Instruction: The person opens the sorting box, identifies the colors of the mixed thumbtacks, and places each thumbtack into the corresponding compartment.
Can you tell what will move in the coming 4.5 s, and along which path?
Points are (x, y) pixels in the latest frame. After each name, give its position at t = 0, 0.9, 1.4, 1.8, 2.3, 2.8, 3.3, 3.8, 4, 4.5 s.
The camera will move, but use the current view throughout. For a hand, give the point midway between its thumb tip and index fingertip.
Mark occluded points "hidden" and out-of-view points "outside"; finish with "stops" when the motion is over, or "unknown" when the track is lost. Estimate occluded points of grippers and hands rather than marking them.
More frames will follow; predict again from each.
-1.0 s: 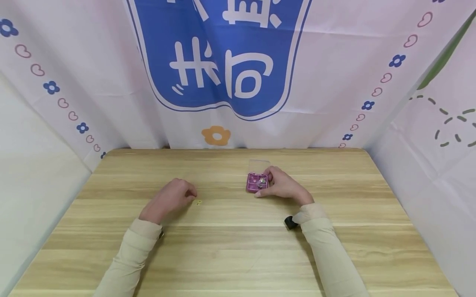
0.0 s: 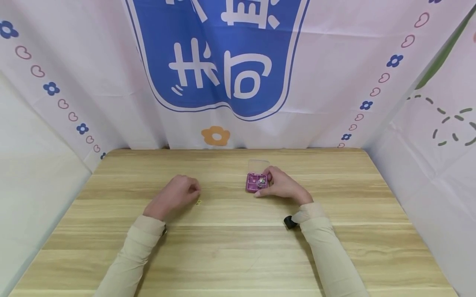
small thumbtack: hidden (221, 171) (248, 173) hidden hidden hidden hidden hidden hidden hidden
left hand: (193, 193) (215, 172) (242, 174) (247, 178) (248, 178) (247, 178) (244, 176) (217, 179) (203, 187) (193, 202)

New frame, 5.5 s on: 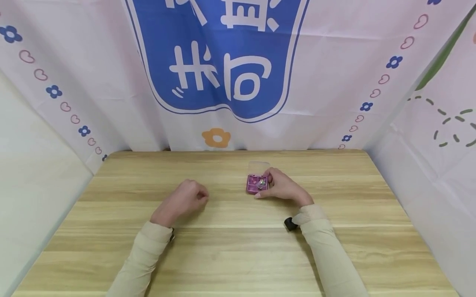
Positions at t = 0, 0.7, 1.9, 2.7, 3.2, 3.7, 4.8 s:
gold thumbtack: hidden (238, 188) hidden (255, 188) stops
left hand: (198, 200) (232, 189) (250, 184) (249, 183) (233, 185) (206, 192) (189, 205)

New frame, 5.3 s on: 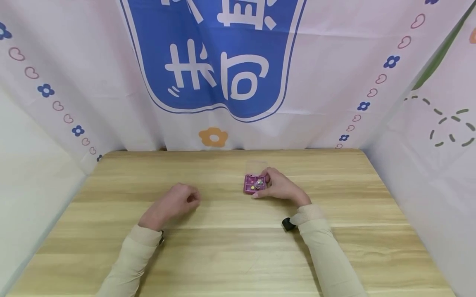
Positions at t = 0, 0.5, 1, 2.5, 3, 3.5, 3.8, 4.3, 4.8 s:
gold thumbtack: hidden (213, 189) (236, 182) (249, 189) (249, 189) (248, 189) (246, 187) (245, 190) hidden
left hand: (193, 202) (207, 191) (230, 183) (238, 181) (237, 177) (240, 182) stops
right hand: (252, 187) (252, 186) (252, 186) (252, 187) (252, 188) (251, 187) (246, 179) (248, 163) (245, 173)

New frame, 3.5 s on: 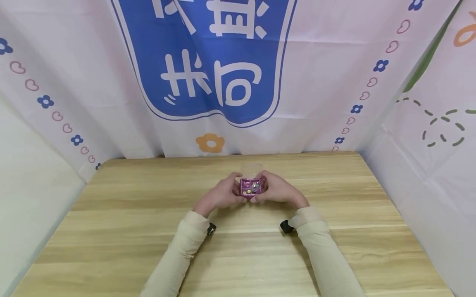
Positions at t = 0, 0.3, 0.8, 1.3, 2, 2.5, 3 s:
right hand: (248, 191) (242, 183) (244, 167) (241, 177) (241, 180) (242, 182) unknown

